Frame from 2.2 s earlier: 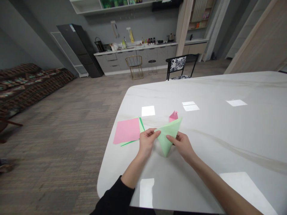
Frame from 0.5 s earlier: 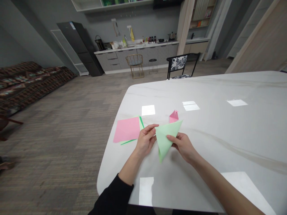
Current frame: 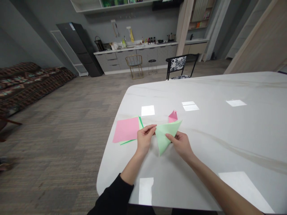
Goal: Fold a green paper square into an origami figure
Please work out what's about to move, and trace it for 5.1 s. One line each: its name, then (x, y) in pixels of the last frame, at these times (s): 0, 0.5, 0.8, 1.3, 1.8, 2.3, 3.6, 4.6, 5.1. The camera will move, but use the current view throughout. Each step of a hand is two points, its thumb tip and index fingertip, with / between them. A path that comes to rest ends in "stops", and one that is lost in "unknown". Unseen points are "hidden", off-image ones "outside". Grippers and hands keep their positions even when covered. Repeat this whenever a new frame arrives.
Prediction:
light green folded paper triangle: (166, 133) (165, 129) (163, 127) (162, 126) (166, 128) (167, 128) (169, 130) (166, 139) (165, 142)
left hand: (156, 128)/(156, 126) (156, 123)/(156, 122) (155, 121)/(155, 120) (154, 122)/(153, 121) (156, 124)/(156, 122) (157, 125)/(156, 123) (159, 129)/(159, 124) (154, 143)/(159, 140) (155, 141)/(157, 139)
right hand: (166, 134)/(165, 135) (167, 129)/(168, 131) (166, 127)/(166, 127) (169, 128)/(170, 126) (168, 130)/(166, 128) (168, 131)/(167, 129) (169, 130)/(168, 129) (170, 136)/(166, 131) (163, 145)/(160, 140)

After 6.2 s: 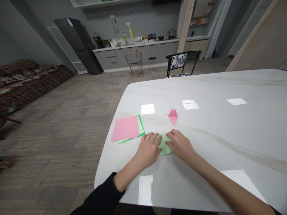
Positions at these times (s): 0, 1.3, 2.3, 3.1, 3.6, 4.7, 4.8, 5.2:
light green folded paper triangle: (164, 146) (162, 146) (164, 146) (162, 142) (165, 150) (171, 152) stops
left hand: (161, 148)/(164, 138) (156, 138)/(159, 134) (156, 141)/(161, 138) (158, 142)/(162, 135) (162, 144)/(162, 145) (167, 151)/(167, 148) (166, 150)/(166, 148) (168, 151)/(171, 138)
right hand: (168, 141)/(168, 138) (165, 136)/(165, 139) (165, 136)/(166, 139) (164, 143)/(161, 137) (166, 142)/(162, 137) (170, 138)/(165, 133) (170, 139)/(163, 134) (173, 136)/(165, 130)

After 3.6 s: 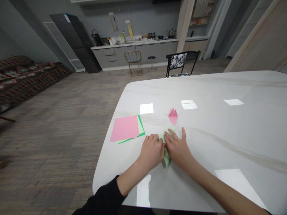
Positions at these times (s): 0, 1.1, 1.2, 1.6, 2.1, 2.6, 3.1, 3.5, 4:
light green folded paper triangle: (165, 150) (171, 153) (171, 156) (172, 154) (169, 152) (169, 152) (170, 154) stops
left hand: (162, 145)/(162, 145) (167, 151)/(167, 149) (167, 150)/(166, 148) (169, 151)/(172, 139) (168, 148)/(164, 137) (166, 146)/(163, 133) (168, 148)/(164, 134) (167, 147)/(164, 134) (164, 145)/(161, 133)
right hand: (167, 142)/(162, 137) (171, 138)/(165, 133) (170, 140)/(164, 134) (173, 137)/(165, 131) (168, 139)/(163, 133) (168, 139)/(161, 133) (165, 138)/(167, 135) (165, 135)/(163, 134) (164, 137)/(161, 132)

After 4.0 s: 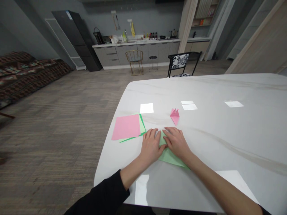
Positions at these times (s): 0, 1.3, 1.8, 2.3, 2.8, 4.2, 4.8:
light green folded paper triangle: (170, 154) (168, 154) (171, 158) (166, 159) (162, 160) (165, 153) (166, 157)
left hand: (165, 144)/(162, 133) (161, 139)/(160, 129) (166, 140)/(163, 130) (167, 136)/(164, 132) (168, 138)/(164, 135) (165, 133)/(161, 131) (163, 130)/(162, 131)
right hand: (166, 136)/(162, 131) (166, 137)/(163, 134) (166, 133)/(167, 137) (167, 133)/(168, 138) (168, 134)/(168, 139) (164, 134)/(165, 136) (163, 136)/(164, 139)

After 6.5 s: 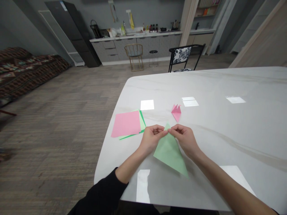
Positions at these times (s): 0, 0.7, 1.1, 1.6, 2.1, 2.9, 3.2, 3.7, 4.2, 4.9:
light green folded paper triangle: (170, 153) (169, 155) (170, 157) (169, 155) (171, 161) (167, 138) (167, 138) (168, 138) (169, 138) (170, 138)
left hand: (169, 132)/(166, 131) (173, 136)/(169, 134) (173, 137)/(170, 136) (172, 135)/(168, 134) (167, 129)/(165, 131) (164, 126)/(159, 132) (166, 128)/(165, 130) (168, 131)/(168, 131) (169, 132)/(169, 130) (169, 132)/(170, 129)
right hand: (169, 129)/(171, 134) (171, 127)/(173, 131) (175, 124)/(176, 127) (171, 128)/(172, 130) (165, 133)/(168, 138) (166, 136)/(167, 137) (168, 137)/(168, 136) (169, 138)/(168, 136) (170, 129)/(171, 132) (172, 128)/(170, 130)

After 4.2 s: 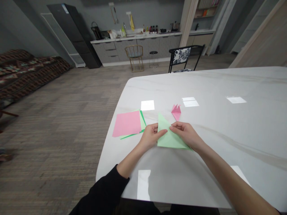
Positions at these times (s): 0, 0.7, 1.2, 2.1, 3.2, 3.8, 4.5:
light green folded paper triangle: (169, 137) (170, 137) (169, 138) (166, 134) (166, 140) (165, 140) (166, 143)
left hand: (169, 131)/(168, 129) (169, 131)/(169, 128) (162, 127)/(159, 126) (159, 142)/(160, 141) (167, 142)/(165, 129) (166, 138)/(160, 127) (168, 142)/(166, 131)
right hand: (170, 128)/(171, 131) (171, 127)/(170, 129) (171, 130)/(168, 131) (170, 144)/(163, 135) (180, 131)/(176, 132) (176, 136)/(178, 137) (178, 127)/(177, 126)

